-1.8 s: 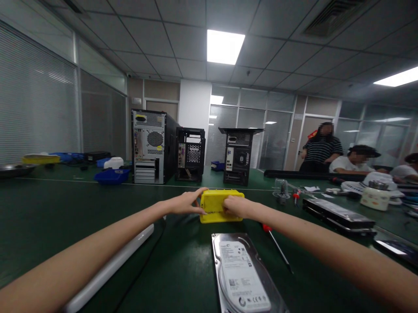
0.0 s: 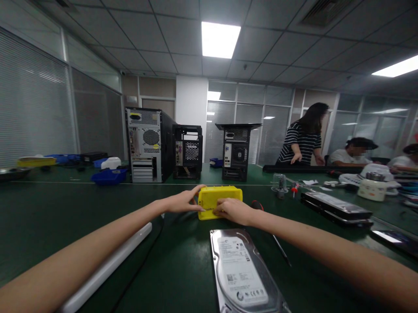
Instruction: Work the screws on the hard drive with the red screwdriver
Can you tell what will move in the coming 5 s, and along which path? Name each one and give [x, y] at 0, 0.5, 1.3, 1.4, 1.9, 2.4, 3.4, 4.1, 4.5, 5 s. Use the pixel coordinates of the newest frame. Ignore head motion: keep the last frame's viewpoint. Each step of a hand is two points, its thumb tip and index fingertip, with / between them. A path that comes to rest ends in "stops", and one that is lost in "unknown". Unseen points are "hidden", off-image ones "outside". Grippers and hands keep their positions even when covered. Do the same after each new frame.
small metal screw: hidden [215, 206] [259, 243] [259, 249] [257, 254] [256, 253] [257, 252] [254, 248] [255, 252] [257, 253]
left hand: [204, 210]/[208, 186] [204, 211]/[208, 186] [203, 210]/[207, 186] [203, 211]/[208, 186] [202, 210]/[207, 185] [202, 211]/[208, 186] [203, 210]/[207, 185] [203, 210]/[208, 186] [204, 210]/[208, 186] [217, 189]/[222, 181]
right hand: [218, 214]/[215, 216] [214, 208]/[214, 209] [262, 247]/[263, 248] [260, 248]/[262, 251] [261, 256]/[257, 257] [262, 256]/[258, 261] [270, 259]/[257, 257] [272, 258]/[255, 251] [272, 260]/[254, 252] [261, 204]/[265, 197]

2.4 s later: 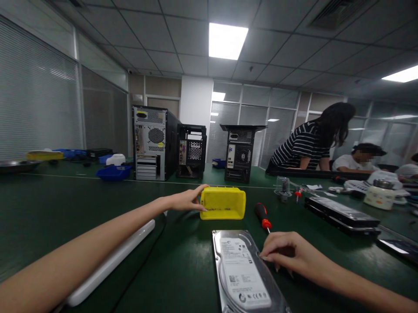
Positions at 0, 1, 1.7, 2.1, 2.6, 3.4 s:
red and black screwdriver: [266, 224] [266, 224] [266, 224] [266, 224] [266, 224] [282, 195]
left hand: [205, 210]/[212, 186] [206, 209]/[210, 185] [206, 210]/[211, 185] [206, 210]/[211, 185] [221, 189]/[226, 181] [249, 279]/[266, 251]
right hand: [265, 258]/[261, 263] [273, 262]/[260, 259] [275, 260]/[258, 252] [275, 262]/[256, 253] [264, 207]/[268, 199] [278, 177]/[281, 152]

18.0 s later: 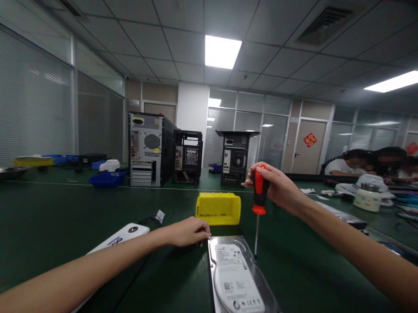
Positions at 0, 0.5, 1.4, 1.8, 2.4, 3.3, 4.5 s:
red and black screwdriver: [259, 210] [260, 211] [264, 211] [262, 211] [260, 209] [265, 213] [268, 212]
right hand: [260, 170]/[254, 170] [262, 168]/[254, 172] [259, 173]/[260, 173] [266, 165]/[259, 172] [264, 168]/[255, 172] [261, 174]/[259, 182] [264, 172]/[264, 176]

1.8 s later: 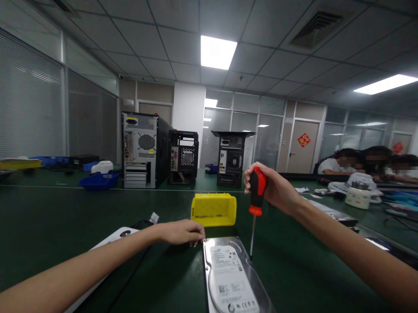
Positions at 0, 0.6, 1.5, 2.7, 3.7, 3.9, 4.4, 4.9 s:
right hand: [259, 165]/[253, 172] [257, 169]/[249, 172] [255, 174]/[253, 182] [257, 172]/[258, 176] [258, 172]/[258, 176] [259, 170]/[257, 178] [258, 170]/[251, 173] [261, 169]/[249, 161]

